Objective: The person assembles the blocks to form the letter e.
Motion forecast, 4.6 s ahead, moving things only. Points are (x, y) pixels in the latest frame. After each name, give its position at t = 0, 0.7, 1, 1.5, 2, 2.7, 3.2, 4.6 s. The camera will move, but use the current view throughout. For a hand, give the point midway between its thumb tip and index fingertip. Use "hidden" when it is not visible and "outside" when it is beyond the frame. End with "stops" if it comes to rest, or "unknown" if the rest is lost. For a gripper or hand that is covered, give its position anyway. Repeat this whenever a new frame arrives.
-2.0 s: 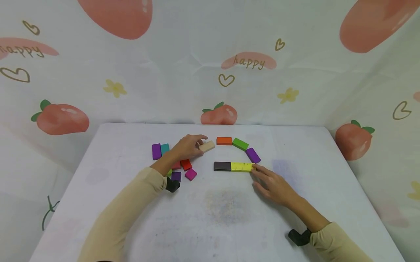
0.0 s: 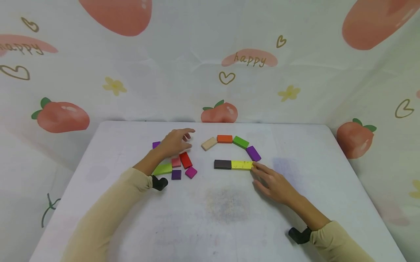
red rectangular block: (186, 161) (186, 160) (187, 159) (193, 157) (199, 158) (202, 159) stops
left hand: (191, 140) (186, 160) (186, 160) (193, 156) (198, 157) (202, 159) (202, 158) (196, 157)

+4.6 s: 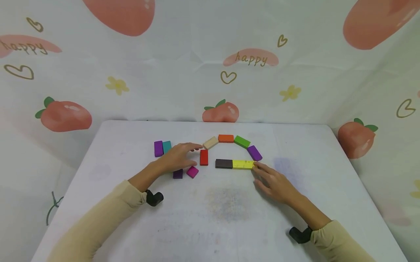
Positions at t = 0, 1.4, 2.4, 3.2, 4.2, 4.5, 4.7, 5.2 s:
magenta square block: (192, 172) (194, 172) (211, 162) stops
left hand: (197, 156) (193, 170) (211, 161) (210, 162) unknown

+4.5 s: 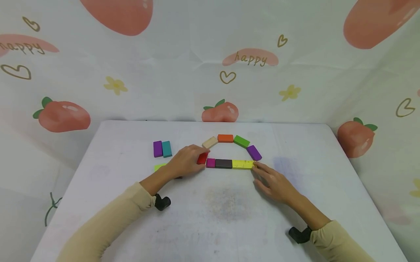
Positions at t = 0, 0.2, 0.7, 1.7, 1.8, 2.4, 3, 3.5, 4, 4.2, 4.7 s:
lime green rectangular block: (159, 167) (159, 167) (159, 167) (159, 167) (159, 167) (159, 167) (159, 167) (163, 169) (162, 169) (162, 167) (176, 168)
left hand: (205, 160) (199, 159) (201, 158) (201, 158) (201, 159) (191, 156) (168, 162) (159, 167) (156, 165) (155, 164) (171, 164)

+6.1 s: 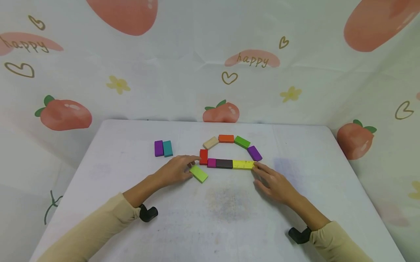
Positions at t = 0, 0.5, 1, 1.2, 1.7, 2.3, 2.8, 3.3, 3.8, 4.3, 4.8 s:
purple rectangular block: (159, 148) (159, 148) (159, 148) (159, 148) (159, 148) (159, 148) (159, 148) (158, 150) (153, 160) (152, 170) (158, 179)
left hand: (195, 168) (197, 169) (201, 169) (201, 169) (202, 169) (185, 151) (158, 142) (155, 146) (149, 156) (147, 167) (155, 174)

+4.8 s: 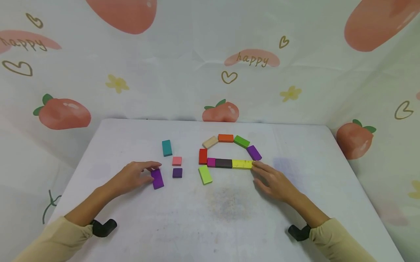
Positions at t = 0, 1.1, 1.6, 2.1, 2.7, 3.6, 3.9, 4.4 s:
purple rectangular block: (157, 179) (174, 190) (189, 194) (200, 197) (210, 198) (217, 196) (219, 194) (220, 192)
left hand: (154, 174) (171, 185) (185, 191) (197, 193) (207, 196) (213, 194) (215, 192) (217, 188)

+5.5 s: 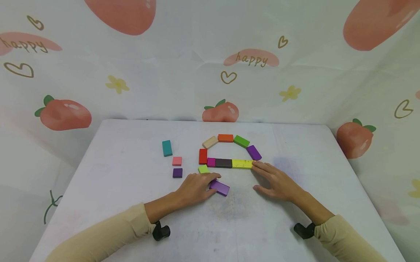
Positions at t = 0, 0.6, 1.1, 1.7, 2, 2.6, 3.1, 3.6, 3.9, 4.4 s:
teal rectangular block: (167, 148) (167, 148) (167, 148) (167, 149) (167, 151) (163, 156) (155, 169) (162, 180) (170, 186) (184, 192)
left hand: (218, 185) (215, 183) (178, 157) (162, 145) (163, 147) (154, 154) (148, 167) (154, 178) (161, 184) (177, 192)

